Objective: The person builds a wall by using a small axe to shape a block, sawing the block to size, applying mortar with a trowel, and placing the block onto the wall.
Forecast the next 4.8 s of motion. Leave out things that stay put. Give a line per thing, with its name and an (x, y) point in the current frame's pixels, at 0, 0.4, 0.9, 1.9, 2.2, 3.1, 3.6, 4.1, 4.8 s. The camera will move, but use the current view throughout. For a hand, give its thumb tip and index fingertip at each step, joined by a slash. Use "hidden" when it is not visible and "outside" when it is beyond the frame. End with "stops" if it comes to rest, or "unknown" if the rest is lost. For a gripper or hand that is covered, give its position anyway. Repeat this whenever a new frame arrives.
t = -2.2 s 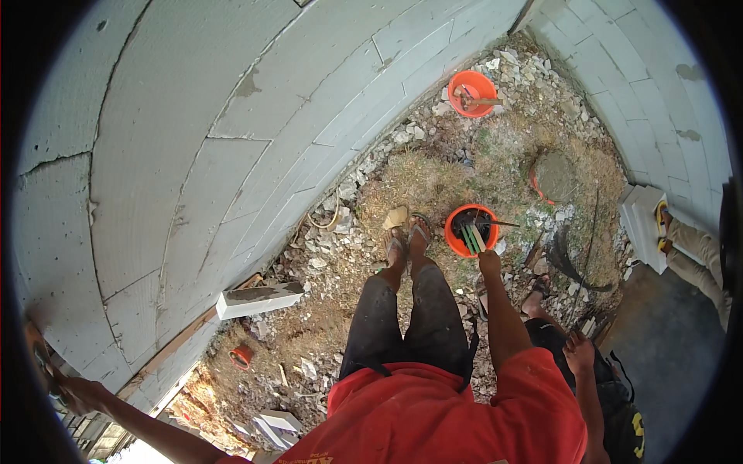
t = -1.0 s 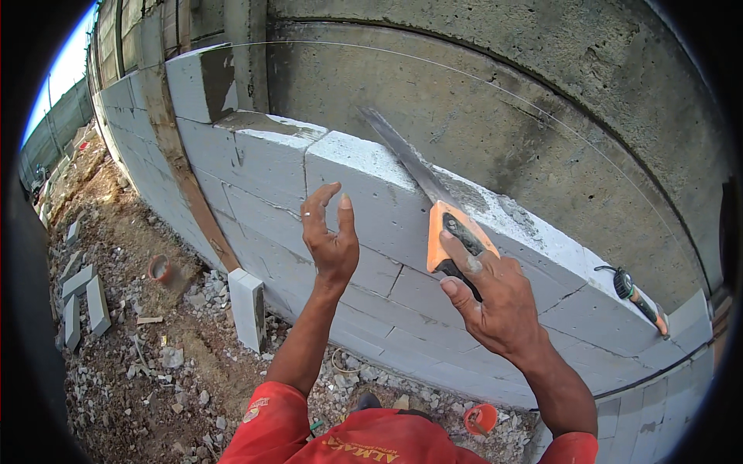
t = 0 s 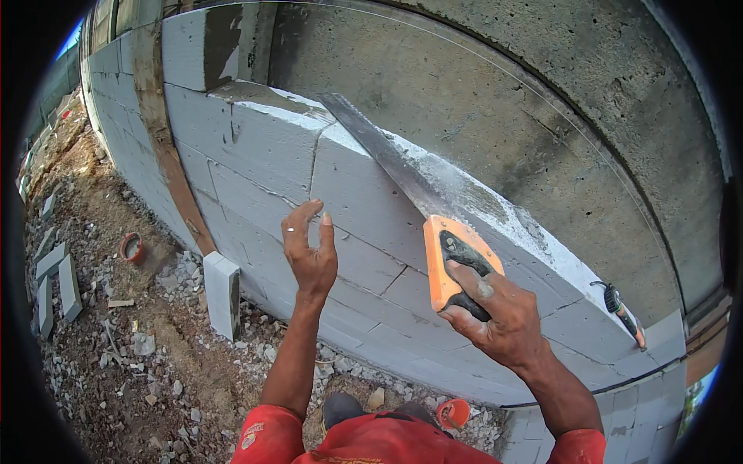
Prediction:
hand saw with orange and black handle: (421, 200) (449, 183) (393, 154) (427, 172) (477, 196) (436, 177) (437, 176) (524, 231) (566, 255)
left hand: (326, 216)/(320, 202) (333, 214)/(325, 194) (355, 149)/(355, 136) (362, 151)/(363, 139) (361, 151)/(361, 137) (367, 149)/(366, 138) (363, 151)/(362, 139) (355, 151)/(358, 135) (374, 191)/(365, 162)
right hand: (429, 305)/(440, 251) (461, 278)/(476, 234) (411, 253)/(421, 206) (453, 277)/(466, 228) (492, 294)/(505, 253) (455, 277)/(468, 229) (457, 283)/(472, 238) (519, 334)/(538, 292) (575, 335)/(582, 307)

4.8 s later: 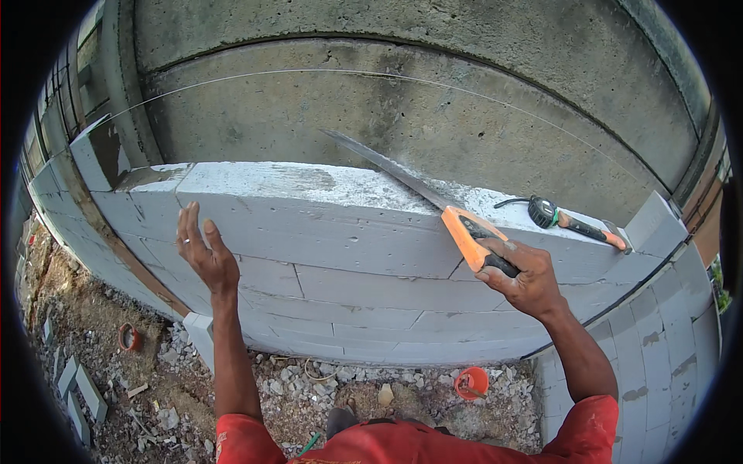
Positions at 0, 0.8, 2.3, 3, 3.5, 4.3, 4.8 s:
hand saw with orange and black handle: (430, 195) (554, 194) (260, 194) (260, 186) (311, 197) (334, 203) (292, 201)
left hand: (224, 217)/(214, 198) (458, 181)/(438, 156) (214, 193)/(206, 180) (212, 187)/(208, 178) (216, 185)/(215, 176) (169, 269)/(158, 261) (175, 250)/(168, 239)
right hand: (482, 278)/(485, 243) (627, 294)/(598, 267) (313, 273)/(309, 234) (314, 266)/(312, 227) (329, 300)/(332, 258) (385, 291)/(389, 249) (347, 290)/(324, 251)

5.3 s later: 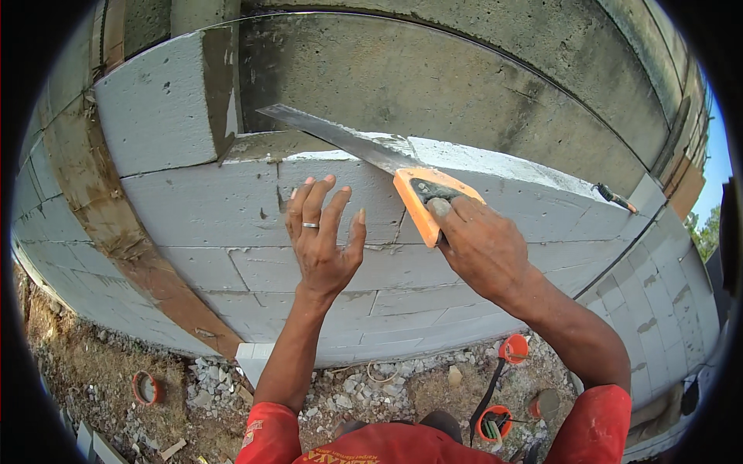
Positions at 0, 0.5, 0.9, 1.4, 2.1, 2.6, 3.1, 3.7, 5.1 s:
hand saw with orange and black handle: (381, 159) (485, 179) (488, 195) (582, 212) (551, 195) (492, 204) (524, 187) (534, 193) (463, 179)
left hand: (352, 216)/(347, 191) (390, 219)/(395, 190) (438, 182)/(439, 160) (548, 235)/(538, 232) (560, 192)/(570, 208) (514, 185)/(533, 209) (535, 180)/(547, 198) (547, 195)/(550, 209) (456, 190)/(481, 203)
right hand: (454, 231)/(451, 203) (534, 242)/(535, 226) (567, 257)/(564, 242) (605, 264)/(605, 256) (573, 261)/(572, 253) (537, 285)/(538, 273) (550, 256)/(550, 249) (559, 269)/(560, 260) (446, 277)/(454, 270)

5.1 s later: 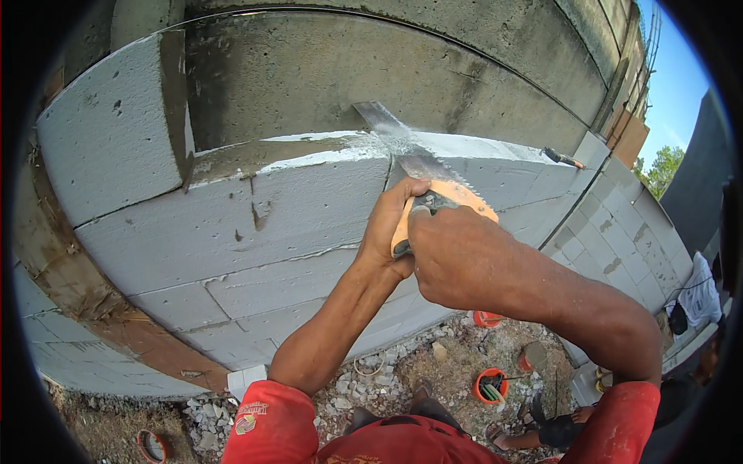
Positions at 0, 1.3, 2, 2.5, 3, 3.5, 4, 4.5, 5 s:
hand saw with orange and black handle: (418, 165) (466, 184) (432, 195) (453, 386) (462, 378) stops
left hand: (428, 178)/(451, 186) (247, 198)/(246, 187) (367, 323)/(361, 327) (342, 431)/(329, 442) (369, 461)/(353, 462) (386, 451)/(369, 459) outside outside (145, 444)/(153, 450)
right hand: (437, 262)/(441, 253) (530, 297)/(533, 281) (489, 245)/(473, 244) (479, 394)/(474, 397) (459, 419)/(456, 421) (449, 400)/(445, 408) (405, 386)/(404, 388) (291, 417)/(291, 417) (305, 448)/(310, 450)

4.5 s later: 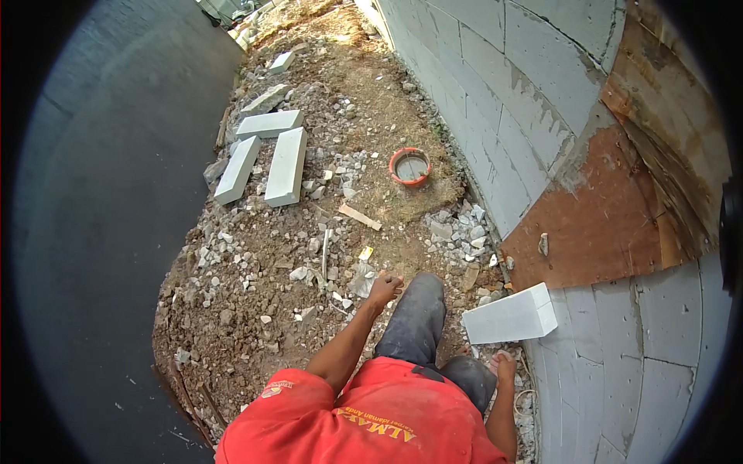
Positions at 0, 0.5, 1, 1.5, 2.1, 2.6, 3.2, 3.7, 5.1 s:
orange mortar bucket with wire handle: (410, 167) (410, 167) (407, 160) (431, 224) outside hidden hidden hidden outside
trowel with wooden handle: (414, 174) (414, 174) (414, 174) (427, 226) (510, 435) outside hidden hidden hidden
left hand: (401, 272)/(401, 278) (409, 159)/(404, 166) (411, 158)/(407, 160) (445, 154)/(442, 178) (580, 453)/outside unknown
right hand: (496, 350)/(495, 347) (455, 355)/(452, 358) (412, 307)/(413, 310) (415, 256)/(440, 250) outside unknown

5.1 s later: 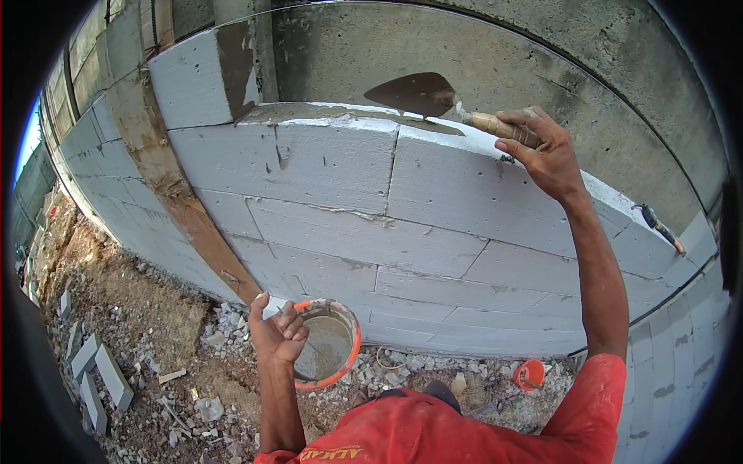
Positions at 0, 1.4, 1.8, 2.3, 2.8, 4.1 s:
orange mortar bucket with wire handle: (318, 345) (368, 221) (418, 325) (481, 341) (525, 284) (417, 347)
trowel with wooden handle: (453, 109) (501, 112) (547, 141) (555, 150) (500, 242) (573, 156)
left hand: (261, 289)/(287, 304) outside/(322, 21) (323, 205)/(359, 228) (403, 237)/(439, 257) (493, 125)/(508, 166) (367, 281)/(384, 298)
right hand: (496, 146)/(496, 118) (547, 135)/(543, 120) (579, 162)/(577, 138) (584, 172)/(584, 149) (533, 256)/(525, 238) (592, 195)/(595, 171)

